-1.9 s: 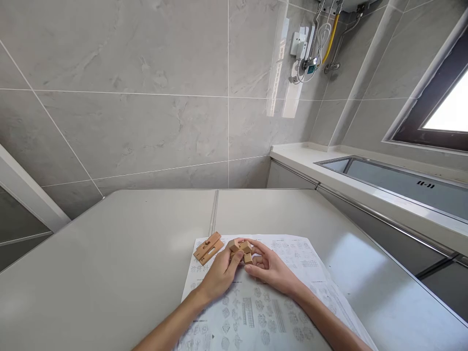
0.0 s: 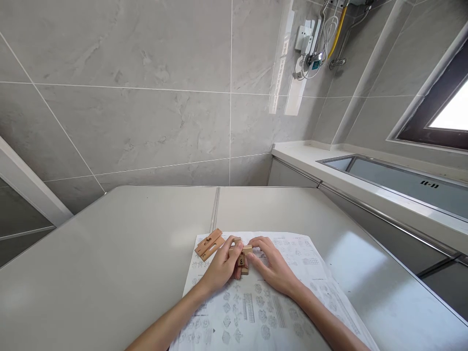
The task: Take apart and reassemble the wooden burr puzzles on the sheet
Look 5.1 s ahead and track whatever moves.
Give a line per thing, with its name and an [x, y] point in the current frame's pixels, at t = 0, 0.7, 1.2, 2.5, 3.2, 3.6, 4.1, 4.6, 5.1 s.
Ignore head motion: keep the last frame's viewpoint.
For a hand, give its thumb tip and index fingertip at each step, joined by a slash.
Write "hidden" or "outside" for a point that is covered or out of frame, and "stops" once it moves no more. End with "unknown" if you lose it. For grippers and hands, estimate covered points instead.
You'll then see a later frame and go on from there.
light notched wooden block: [246, 250] [248, 253] [248, 257] [246, 260] [255, 245] [261, 261] [255, 261] stops
right hand: [249, 253]/[246, 254] [249, 258]/[251, 262] [250, 260]/[254, 264] [248, 265]/[258, 273] [263, 238]/[268, 254] [254, 241]/[265, 250] [251, 244]/[252, 248] [251, 247]/[251, 247] [251, 249]/[250, 248]

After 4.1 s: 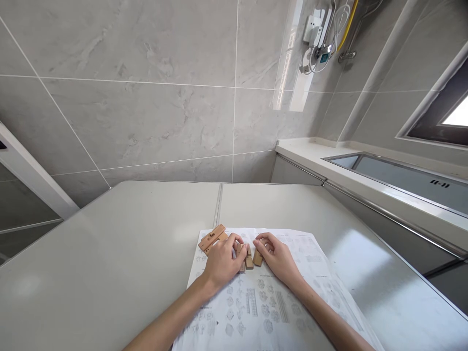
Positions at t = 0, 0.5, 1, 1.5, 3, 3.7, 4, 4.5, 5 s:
light notched wooden block: [258, 256] [258, 254] [258, 256] [256, 259] hidden [227, 249] stops
light notched wooden block: [249, 258] [249, 258] [249, 258] [248, 256] hidden [221, 246] stops
light notched wooden block: [241, 263] [241, 258] [241, 261] [242, 261] hidden [215, 243] stops
left hand: [248, 244]/[244, 249] [245, 244]/[244, 249] [242, 244]/[243, 248] [241, 243]/[243, 247] [228, 253]/[244, 241] [248, 283]/[249, 294] [249, 282]/[250, 292] stops
right hand: [254, 240]/[255, 243] [254, 243]/[254, 242] [254, 245]/[252, 244] [254, 246]/[252, 245] [256, 241]/[255, 245] [256, 246]/[255, 249] [256, 249]/[253, 251] [253, 255]/[250, 259] [253, 255]/[250, 259]

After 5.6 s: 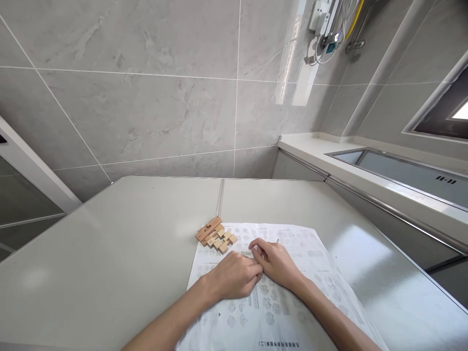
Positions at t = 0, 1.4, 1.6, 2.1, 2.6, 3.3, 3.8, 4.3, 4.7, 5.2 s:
left hand: [253, 274]/[252, 284] [253, 274]/[252, 283] [253, 274]/[252, 283] [253, 274]/[252, 284] [253, 274]/[252, 284] [253, 274]/[252, 284] [246, 254]/[247, 262] [211, 223]/[209, 225] [213, 227]/[207, 228] [212, 230]/[207, 223]

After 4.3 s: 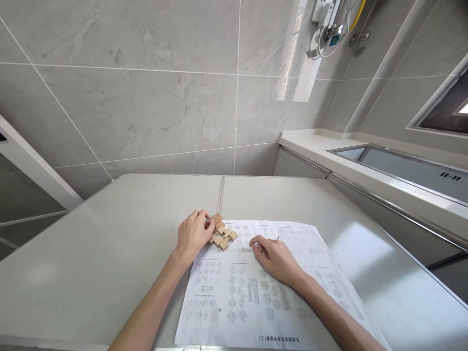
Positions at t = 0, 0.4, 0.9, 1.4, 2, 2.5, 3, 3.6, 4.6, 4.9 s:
brown slotted wooden plank: [212, 221] [212, 221] [211, 221] [212, 221] [212, 221] [211, 221] [211, 221] [218, 217] [253, 235] [252, 235]
brown side-notched wooden plank: [218, 225] [218, 225] [218, 225] [218, 225] [218, 225] [216, 227] [215, 229] [223, 228] [261, 241] [260, 241]
left hand: [211, 220]/[209, 222] [213, 224]/[207, 224] [212, 226]/[207, 220] [212, 229]/[209, 220] [213, 229]/[210, 220] [213, 229]/[211, 229] [211, 228]/[206, 234] [224, 223]/[220, 227] [262, 236]/[259, 247] [261, 236]/[259, 247]
right hand: [255, 246]/[251, 250] [255, 246]/[251, 249] [256, 245]/[252, 249] [256, 246]/[252, 249] [255, 246]/[251, 249] [256, 246]/[251, 249] [256, 246]/[252, 249] [254, 243]/[251, 247] [262, 229]/[259, 238] [263, 227]/[260, 238]

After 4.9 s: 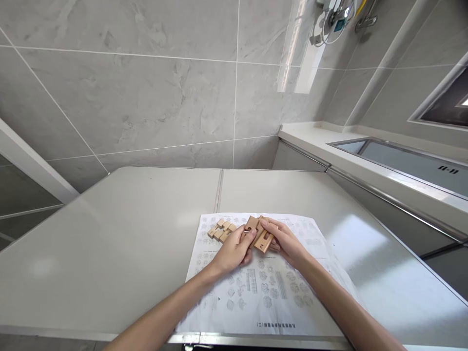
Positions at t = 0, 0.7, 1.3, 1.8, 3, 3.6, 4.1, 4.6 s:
brown slotted wooden plank: [250, 227] [248, 229] [243, 225] [242, 231] [236, 226] stops
brown side-notched wooden plank: [258, 232] [263, 228] [262, 228] [259, 230] [255, 219] stops
tan slotted wooden plank: [264, 239] [276, 230] [275, 230] [272, 232] [264, 210] [262, 211] stops
left hand: [259, 228]/[256, 239] [258, 229]/[252, 242] [250, 224]/[249, 236] [260, 231]/[255, 240] [249, 223]/[243, 242] stops
right hand: [261, 220]/[258, 230] [275, 212]/[267, 217] [275, 212]/[267, 217] [272, 214]/[264, 218] [268, 218]/[265, 205] [266, 222]/[261, 206] [262, 223]/[260, 205] [261, 226]/[260, 205]

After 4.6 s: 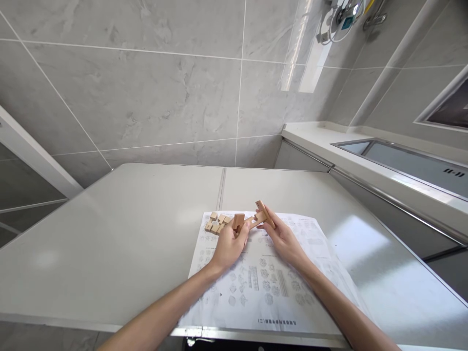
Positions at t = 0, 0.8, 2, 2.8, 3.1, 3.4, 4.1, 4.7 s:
tan slotted wooden plank: [265, 213] [265, 213] [264, 215] [264, 215] [264, 215] [262, 216] [254, 217] [258, 215]
right hand: [263, 224]/[262, 203] [265, 224]/[263, 205] [267, 226]/[263, 207] [264, 225]/[260, 206] [264, 226]/[262, 207] [264, 227]/[260, 206] [262, 228]/[254, 209] [264, 226]/[255, 207]

